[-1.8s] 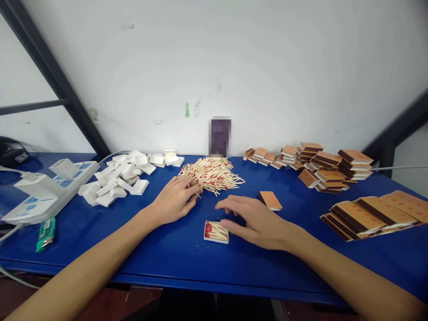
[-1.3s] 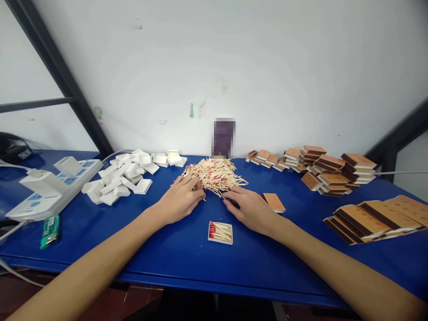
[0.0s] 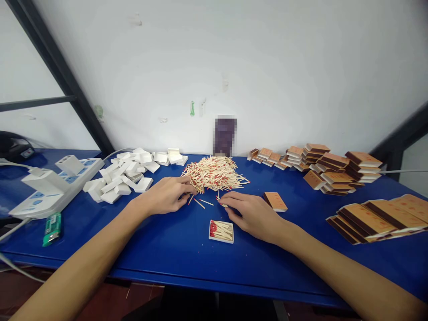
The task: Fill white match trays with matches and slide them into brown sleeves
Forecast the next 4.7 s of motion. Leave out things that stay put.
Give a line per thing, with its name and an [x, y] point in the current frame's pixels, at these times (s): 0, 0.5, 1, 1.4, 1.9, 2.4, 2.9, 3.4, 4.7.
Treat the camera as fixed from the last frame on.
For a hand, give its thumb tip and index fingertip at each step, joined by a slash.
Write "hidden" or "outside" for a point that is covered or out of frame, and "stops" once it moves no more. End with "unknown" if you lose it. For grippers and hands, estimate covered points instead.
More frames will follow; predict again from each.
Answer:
small bunch of red-tipped matches: [219, 200] [222, 207] [226, 208] [227, 209] [227, 209] [227, 209] [227, 209] [226, 210] [231, 209]
few loose matches: [201, 203] [201, 203] [204, 204] [208, 204] [206, 204] [208, 205] [210, 204] [207, 204] [215, 226]
left hand: [187, 195]/[195, 197] [191, 200]/[194, 203] [201, 204]/[205, 200] [202, 208]/[206, 210] [196, 207]/[197, 210] [210, 201]/[214, 201] [209, 202]/[206, 203] [204, 205]/[208, 199] [217, 231]/[217, 233]
right hand: [228, 207]/[218, 206] [229, 207]/[224, 213] [230, 208]/[226, 207] [232, 209]/[231, 212] [232, 210]/[231, 212] [232, 210]/[231, 212] [233, 211]/[232, 213] [231, 211]/[232, 213] [236, 210]/[238, 212]

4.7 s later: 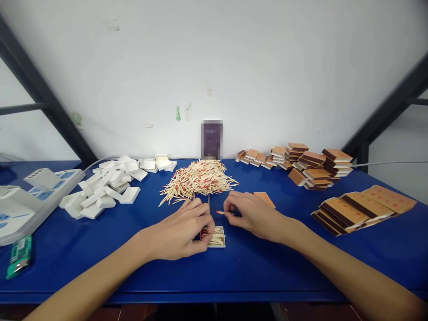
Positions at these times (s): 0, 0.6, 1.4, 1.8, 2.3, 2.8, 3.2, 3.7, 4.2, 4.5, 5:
white tray filled with matches: [214, 237] [209, 237] [211, 235] [210, 235] [210, 234] [210, 230] [210, 225] [211, 226] [212, 225] [213, 223] [209, 222]
brown matchbox sleeve: [265, 199] [265, 199] [265, 199] [265, 199] [265, 199] [265, 199] [254, 209] [238, 222] [233, 224] [232, 224] [224, 222]
left hand: [209, 238]/[208, 241] [207, 252]/[200, 235] [202, 246]/[200, 230] [201, 236]/[195, 228] [206, 241]/[202, 226] [208, 240]/[204, 227] [206, 238]/[210, 218] [209, 238]/[209, 221] [209, 237]/[213, 220] [209, 234]/[216, 228] [215, 237]/[220, 216]
right hand: [226, 214]/[229, 216] [217, 241]/[219, 243] [220, 243]/[220, 238] [219, 236]/[219, 239] [216, 237]/[216, 238] [218, 231]/[220, 236] [234, 200]/[234, 200] [240, 226]/[232, 215] [233, 236]/[226, 221] [232, 235]/[226, 222] [222, 234]/[218, 218]

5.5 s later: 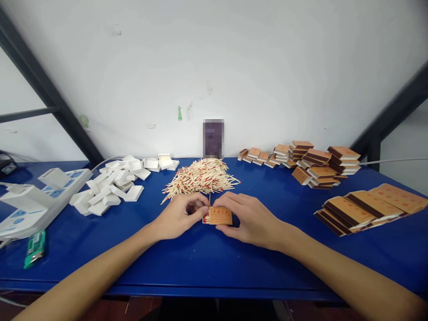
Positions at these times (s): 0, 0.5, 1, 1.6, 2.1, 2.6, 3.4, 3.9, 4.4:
white tray filled with matches: [207, 218] [207, 217] [208, 215] [205, 218] [205, 228] hidden hidden hidden hidden
brown matchbox sleeve: [221, 216] [221, 216] [222, 214] [220, 217] [218, 227] [374, 206] hidden hidden hidden
brown matchbox sleeve: hidden hidden hidden hidden hidden hidden [315, 152] [307, 152] [257, 185]
left hand: [211, 210]/[211, 211] [210, 207]/[210, 210] [211, 211]/[213, 208] [212, 214]/[211, 209] [210, 220]/[208, 221] [212, 216]/[208, 228] [140, 172]/[139, 171] [135, 199]/[134, 199] [194, 252]/[197, 253]
right hand: [221, 226]/[215, 212] [221, 224]/[216, 212] [223, 223]/[217, 211] [219, 227]/[214, 214] [213, 240]/[209, 223] [364, 206]/[363, 194] [307, 154]/[312, 152] [303, 151]/[305, 151] [263, 188]/[258, 184]

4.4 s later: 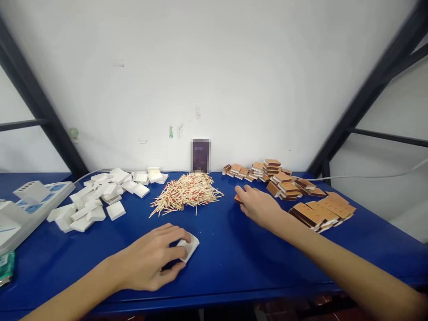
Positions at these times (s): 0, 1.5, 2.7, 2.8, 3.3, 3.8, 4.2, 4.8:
empty white match tray: [189, 247] [197, 248] [197, 248] [197, 248] [197, 248] [197, 248] [198, 240] [196, 254]
brown matchbox sleeve: [239, 198] hidden [232, 210] stops
left hand: [182, 262]/[184, 264] [181, 210]/[181, 212] [184, 228]/[192, 232] [183, 228]/[194, 233] [191, 230]/[195, 233] [181, 202]/[182, 203] [176, 209]/[179, 211] [166, 211]/[167, 212]
right hand: [244, 201]/[240, 197] [207, 224]/[203, 226] [204, 229]/[202, 228] [205, 231]/[197, 230] [205, 223]/[207, 228] [199, 228]/[204, 231] stops

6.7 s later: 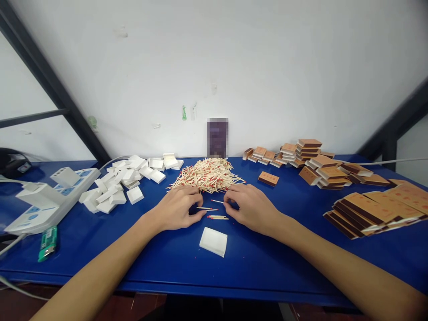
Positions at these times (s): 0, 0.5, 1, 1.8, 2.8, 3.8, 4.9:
left hand: [205, 211]/[199, 209] [208, 208]/[204, 211] [208, 205]/[212, 207] [198, 213]/[204, 213] [202, 214]/[208, 215] [185, 192]/[191, 190] [186, 181]/[188, 181]
right hand: [228, 203]/[228, 207] [223, 216]/[224, 218] [222, 220]/[224, 224] [229, 216]/[228, 217] [225, 213]/[226, 217] [227, 203]/[227, 208] [226, 205]/[224, 210]

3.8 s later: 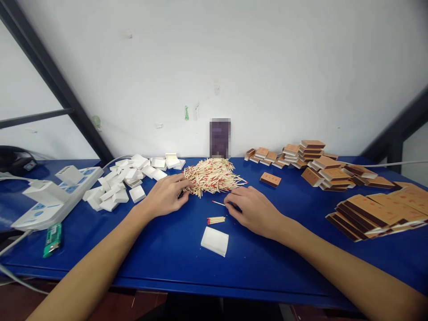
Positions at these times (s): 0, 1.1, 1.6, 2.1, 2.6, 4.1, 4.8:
left hand: [187, 191]/[193, 189] [188, 180]/[190, 181] [184, 174]/[184, 175] [205, 192]/[205, 181] [203, 187]/[203, 190] [175, 183]/[171, 190] [163, 197]/[162, 201]
right hand: [229, 203]/[228, 208] [227, 205]/[226, 210] [225, 207]/[226, 213] [225, 207]/[225, 213] [223, 208]/[216, 203] [219, 207]/[215, 211] [223, 209]/[220, 214]

